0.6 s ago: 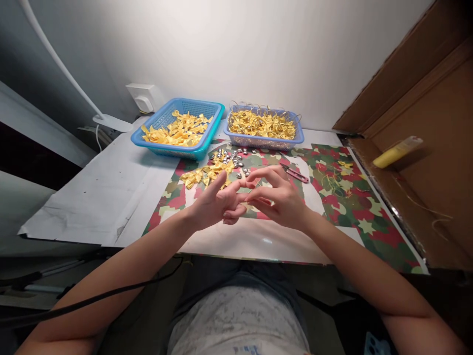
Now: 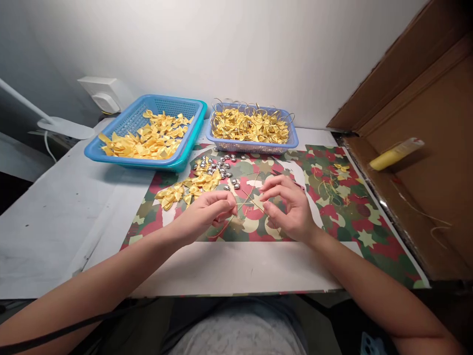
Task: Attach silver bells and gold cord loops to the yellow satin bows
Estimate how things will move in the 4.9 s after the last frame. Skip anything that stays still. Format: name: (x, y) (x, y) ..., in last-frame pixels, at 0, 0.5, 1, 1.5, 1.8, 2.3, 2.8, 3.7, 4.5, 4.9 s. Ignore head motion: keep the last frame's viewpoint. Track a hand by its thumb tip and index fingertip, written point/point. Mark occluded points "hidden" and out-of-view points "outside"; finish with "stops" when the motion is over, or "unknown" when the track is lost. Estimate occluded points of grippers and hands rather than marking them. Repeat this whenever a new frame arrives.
thin yellow thread: (242, 204) (250, 198) (252, 199) (253, 199) (252, 201) (250, 203) (251, 200) (252, 201) (250, 208) (251, 206)
left hand: (235, 204)/(229, 214) (245, 197)/(240, 208) (247, 197)/(239, 210) (247, 194)/(241, 210) (248, 193)/(243, 208) (249, 195)/(246, 209) (242, 187)/(253, 196) (246, 196)/(250, 195) (243, 201)/(249, 196) (244, 200)/(250, 196)
right hand: (266, 202)/(262, 205) (258, 200)/(256, 204) (261, 198)/(262, 200) (263, 199)/(264, 201) (264, 204)/(264, 206) (264, 206)/(263, 192) (260, 199)/(259, 202) (263, 202)/(262, 202) (263, 211)/(259, 212) (262, 208)/(261, 210)

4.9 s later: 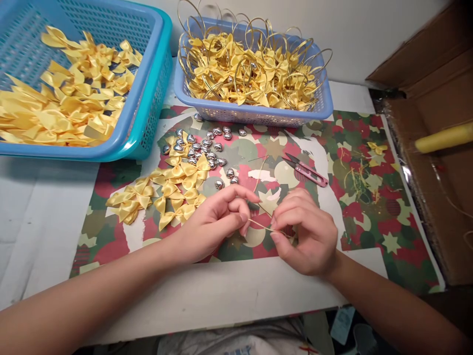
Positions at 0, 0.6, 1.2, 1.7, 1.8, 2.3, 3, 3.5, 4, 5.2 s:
thin yellow thread: (259, 224) (258, 222) (259, 222) (259, 217) (260, 213) (237, 218) (184, 250) (161, 255) (163, 261) (153, 277)
left hand: (248, 213)/(256, 206) (248, 213)/(255, 206) (247, 213)/(256, 205) (249, 212)/(256, 205) (249, 207)/(257, 203) (227, 191)/(232, 175) (163, 199)/(147, 183) (90, 255)/(66, 237) (195, 294)/(208, 272) (71, 285)/(84, 273)
right hand: (276, 229)/(276, 234) (275, 221)/(276, 229) (274, 221)/(276, 228) (277, 215)/(278, 222) (278, 209)/(279, 217) (270, 214)/(269, 217) (201, 265)/(193, 260) (212, 257)/(212, 268) (210, 270)/(212, 282) (214, 271)/(215, 285)

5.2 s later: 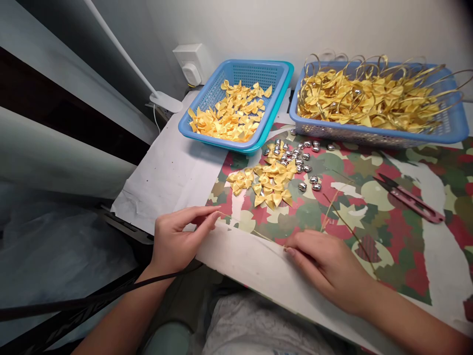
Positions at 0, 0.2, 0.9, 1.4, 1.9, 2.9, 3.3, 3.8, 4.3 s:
thin yellow thread: (251, 231) (251, 229) (249, 230) (221, 228) (221, 230) (221, 231) (222, 228) (220, 225) (234, 222)
left hand: (216, 214)/(219, 210) (221, 208)/(222, 205) (220, 219)/(225, 217) (211, 227)/(214, 226) (209, 229)/(206, 220) (211, 234)/(201, 228) (203, 227)/(190, 214) (198, 223)/(197, 212) (231, 220)/(233, 225)
right hand: (293, 249)/(288, 262) (292, 252)/(290, 265) (286, 254)/(275, 244) (229, 231)/(228, 240) (232, 229)/(230, 238) (235, 226)/(233, 235) (237, 223)/(237, 232) (237, 223)/(236, 232) (236, 224)/(232, 232)

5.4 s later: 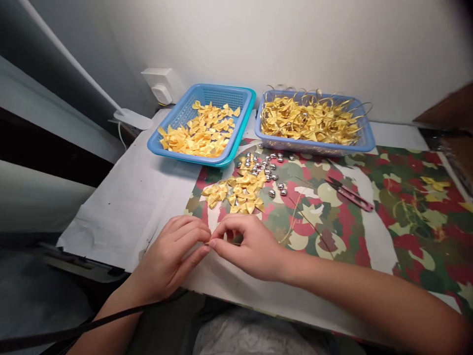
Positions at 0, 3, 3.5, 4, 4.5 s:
thin yellow thread: (208, 244) (313, 208) (334, 206) (330, 209) (325, 216)
right hand: (213, 244)/(211, 250) (323, 220)/(321, 198) (337, 210)/(340, 202) (341, 206)/(342, 201) (346, 193)/(356, 189)

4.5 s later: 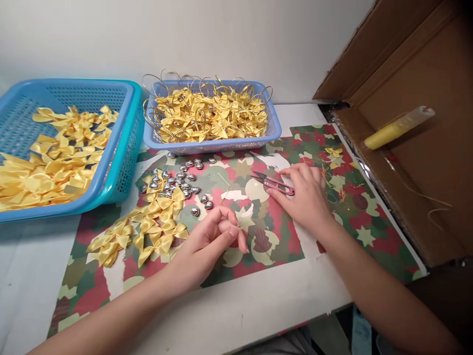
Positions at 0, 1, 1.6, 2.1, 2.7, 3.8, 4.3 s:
pink thread snips: (274, 183) (272, 256) (311, 232) (305, 209) (300, 190) (304, 199) (305, 195)
thin yellow thread: (242, 232) (255, 242) (253, 240) (247, 278) (245, 267) (237, 233) (228, 226)
left hand: (239, 225)/(237, 228) (249, 240)/(247, 245) (246, 242)/(245, 248) (248, 273)/(247, 286) (245, 261)/(241, 267) (228, 227)/(223, 247) (222, 221)/(219, 241)
right hand: (269, 188)/(277, 179) (274, 245)/(269, 269) (305, 230)/(295, 251) (290, 230)/(274, 215) (298, 194)/(300, 185) (256, 216)/(258, 225) (303, 196)/(306, 189)

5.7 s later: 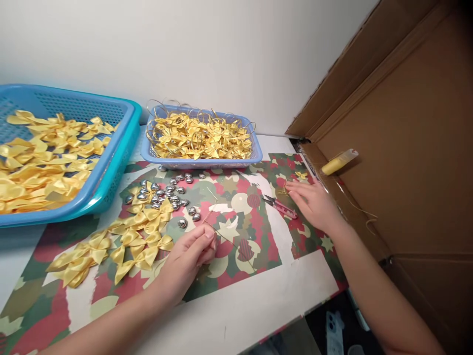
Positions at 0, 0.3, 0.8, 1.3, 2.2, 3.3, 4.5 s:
thin yellow thread: (219, 232) (218, 233) (217, 234) (218, 234) (218, 238) (227, 241) (227, 244)
left hand: (213, 230)/(207, 252) (213, 232)/(206, 253) (213, 231)/(206, 252) (214, 231)/(208, 253) (214, 231)/(210, 251) (231, 245)/(236, 254) (222, 243)/(220, 263)
right hand: (287, 196)/(277, 193) (269, 207)/(259, 199) (292, 196)/(290, 198) (276, 212)/(276, 218) (225, 239)/(220, 227) (232, 236)/(231, 243) (232, 239)/(236, 245)

